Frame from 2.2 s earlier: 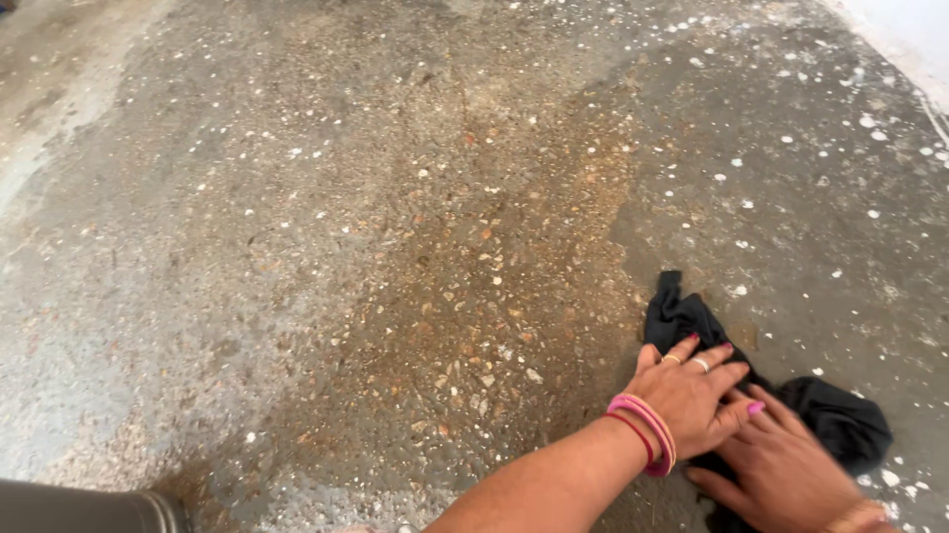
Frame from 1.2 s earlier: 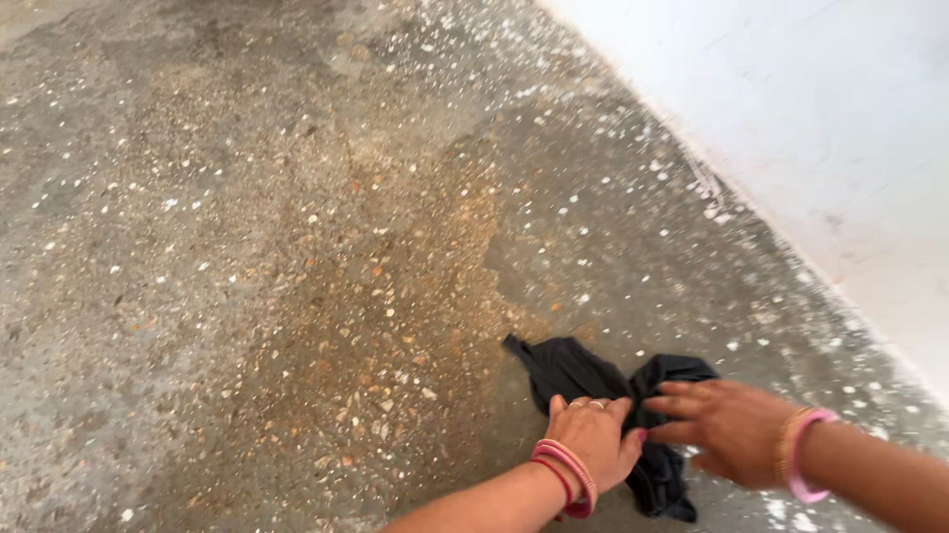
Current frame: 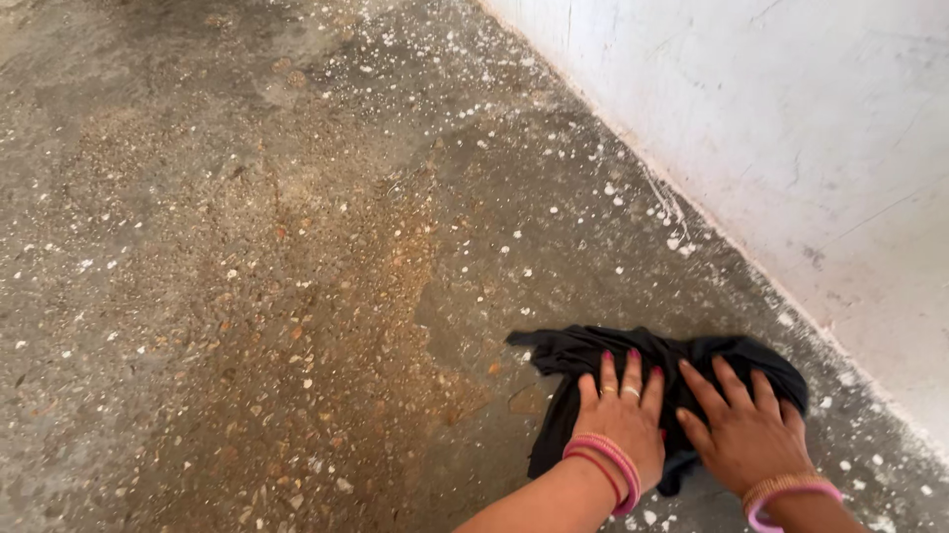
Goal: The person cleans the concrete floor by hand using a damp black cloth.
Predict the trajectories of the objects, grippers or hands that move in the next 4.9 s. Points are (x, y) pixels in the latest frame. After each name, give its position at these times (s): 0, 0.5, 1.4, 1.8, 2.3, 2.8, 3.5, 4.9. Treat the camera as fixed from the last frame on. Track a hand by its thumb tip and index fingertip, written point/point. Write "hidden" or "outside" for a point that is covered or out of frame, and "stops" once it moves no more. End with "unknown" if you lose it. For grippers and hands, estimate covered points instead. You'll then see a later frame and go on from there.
black cloth: (663, 392) (661, 366) (698, 421) (672, 413) (721, 442) (775, 460) (821, 499) (870, 530)
left hand: (659, 436)/(651, 368) (670, 406)/(657, 345) (707, 490)/(708, 418) (693, 479)/(668, 397) (739, 517)/(738, 445) outside/(780, 485) outside/(810, 527) outside
right hand: (680, 418)/(685, 363) (687, 377)/(682, 329) (730, 452)/(758, 397) (713, 433)/(717, 372) (759, 465)/(807, 425) (813, 507)/(878, 472) outside/(948, 527) outside

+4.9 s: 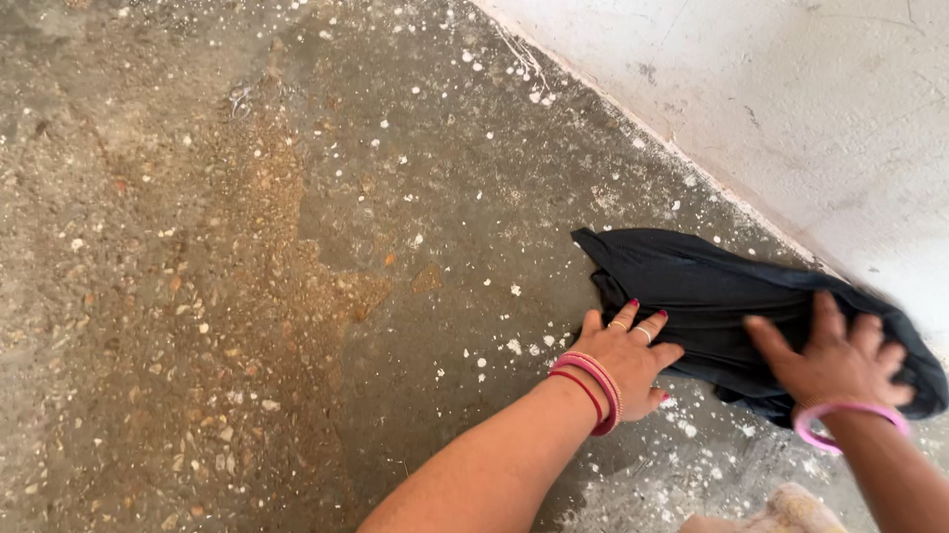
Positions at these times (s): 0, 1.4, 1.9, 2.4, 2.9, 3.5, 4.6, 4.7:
black cloth: (749, 318) (693, 369) (711, 370) stops
left hand: (663, 400)/(677, 351) (564, 324)/(561, 282) (608, 336)/(616, 288) (741, 313)/(739, 262) (871, 375)/(828, 302) outside (761, 489)/(732, 437) (748, 457)/(715, 406)
right hand: (747, 330)/(825, 297) (626, 456)/(601, 345) (764, 442)/(703, 325) (901, 471)/(858, 369) outside outside outside (899, 516)/(843, 447)

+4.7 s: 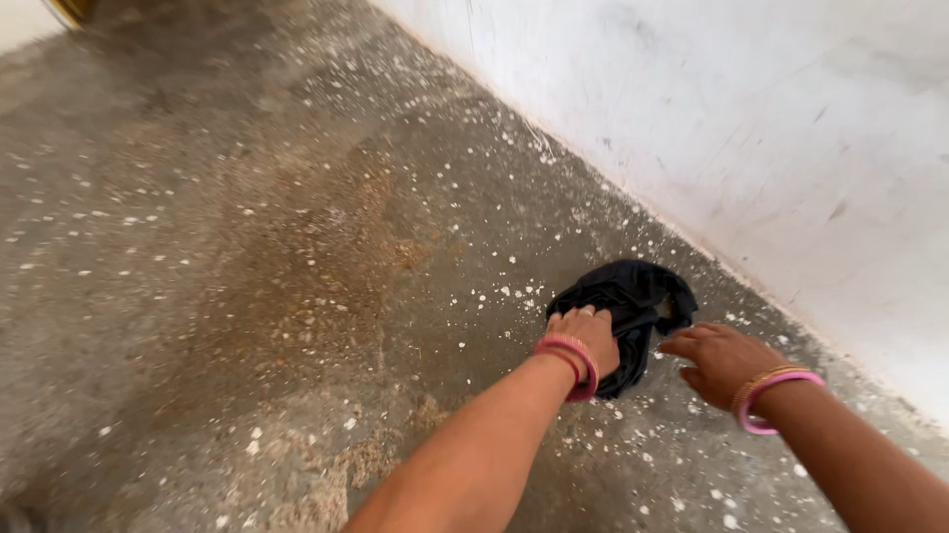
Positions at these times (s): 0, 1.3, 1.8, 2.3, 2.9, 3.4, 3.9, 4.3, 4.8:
black cloth: (623, 318) (487, 361) (491, 352) (445, 364) (339, 373) (337, 377) (400, 393) (439, 396) (420, 386)
left hand: (609, 342)/(600, 326) (495, 401)/(444, 358) (496, 364)/(453, 315) (479, 354)/(452, 313) (338, 353)/(288, 341) (384, 359)/(328, 349) (507, 393)/(464, 347) (483, 397)/(456, 342) (470, 357)/(417, 336)
right hand: (682, 370)/(664, 346) (458, 362)/(451, 335) (496, 329)/(498, 302) (490, 330)/(492, 308) (461, 336)/(467, 314) (473, 319)/(480, 297) (492, 341)/(498, 321) (533, 358)/(542, 341) (542, 353)/(554, 332)

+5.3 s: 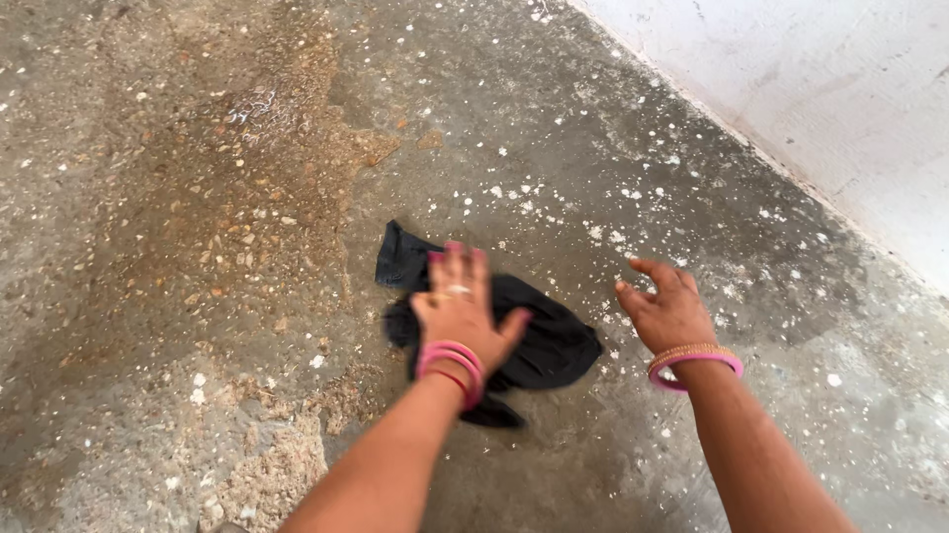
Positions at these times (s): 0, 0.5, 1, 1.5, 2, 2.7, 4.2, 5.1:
black cloth: (486, 326) (539, 315) (561, 294) (653, 354) (717, 309) (601, 403) (507, 387) (505, 319)
left hand: (523, 310)/(476, 245) (643, 350)/(610, 281) (614, 286)/(583, 221) (720, 470)/(774, 409) (782, 364)/(799, 294) (592, 481)/(636, 415) (499, 451)/(522, 377) (579, 352)/(568, 284)
right hand: (619, 286)/(636, 263) (643, 290)/(661, 268) (711, 320)/(729, 301) (796, 343)/(808, 325) (849, 412)/(855, 398) (722, 320)/(730, 303) (550, 346)/(556, 324) (663, 341)/(665, 323)

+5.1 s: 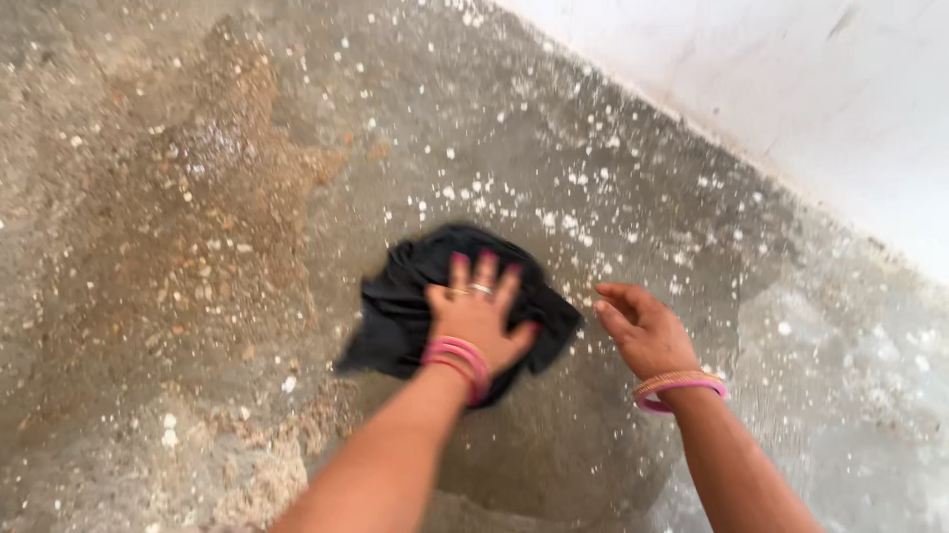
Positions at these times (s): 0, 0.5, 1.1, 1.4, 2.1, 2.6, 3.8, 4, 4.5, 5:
black cloth: (457, 311) (531, 321) (734, 347) (740, 328) (823, 312) (718, 202) (791, 229) (766, 224) (857, 341) (649, 345)
left hand: (531, 331)/(511, 268) (553, 245)/(552, 223) (561, 245)/(558, 222) (564, 250)/(559, 224) (657, 236)/(644, 193) (660, 228)/(639, 193) (654, 225)/(631, 190) (650, 221)/(632, 188) (640, 218)/(628, 183) (641, 234)/(629, 211)
right hand: (603, 306)/(604, 290) (564, 298)/(583, 252) (715, 332)/(760, 298) (659, 291)/(721, 263) (806, 280)/(883, 252) (650, 153)/(684, 106) (733, 174)/(797, 160) (715, 187)/(753, 148) (818, 294)/(882, 283) (586, 362)/(601, 297)

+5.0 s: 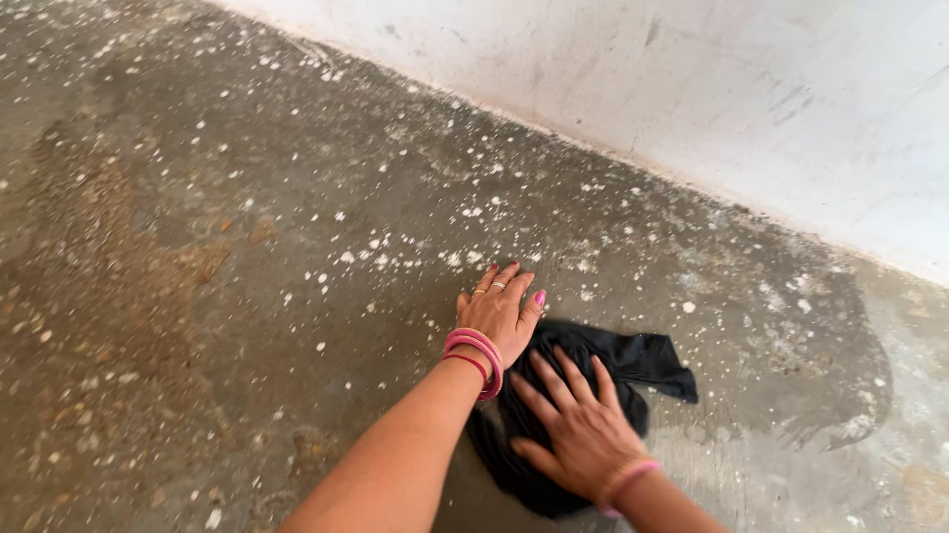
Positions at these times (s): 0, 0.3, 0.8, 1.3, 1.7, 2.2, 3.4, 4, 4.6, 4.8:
black cloth: (571, 412) (666, 442) (588, 400) (606, 452) (528, 440) (528, 424) (515, 458) (378, 488) (395, 508) (376, 492)
left hand: (539, 296)/(526, 273) (471, 333)/(460, 300) (448, 343)/(435, 320) (437, 372)/(431, 337) (436, 371)/(426, 339) (433, 375)/(425, 345) (500, 431)/(482, 380) outside/(327, 449) outside/(372, 491) outside/(327, 476)
right hand: (514, 446)/(514, 371) (635, 464)/(619, 391) (496, 415)/(495, 350) (556, 469)/(538, 396) (416, 493)/(418, 421) (459, 446)/(450, 380) (556, 463)/(566, 418) (358, 508)/(353, 455) (413, 501)/(389, 466) (366, 511)/(350, 452)

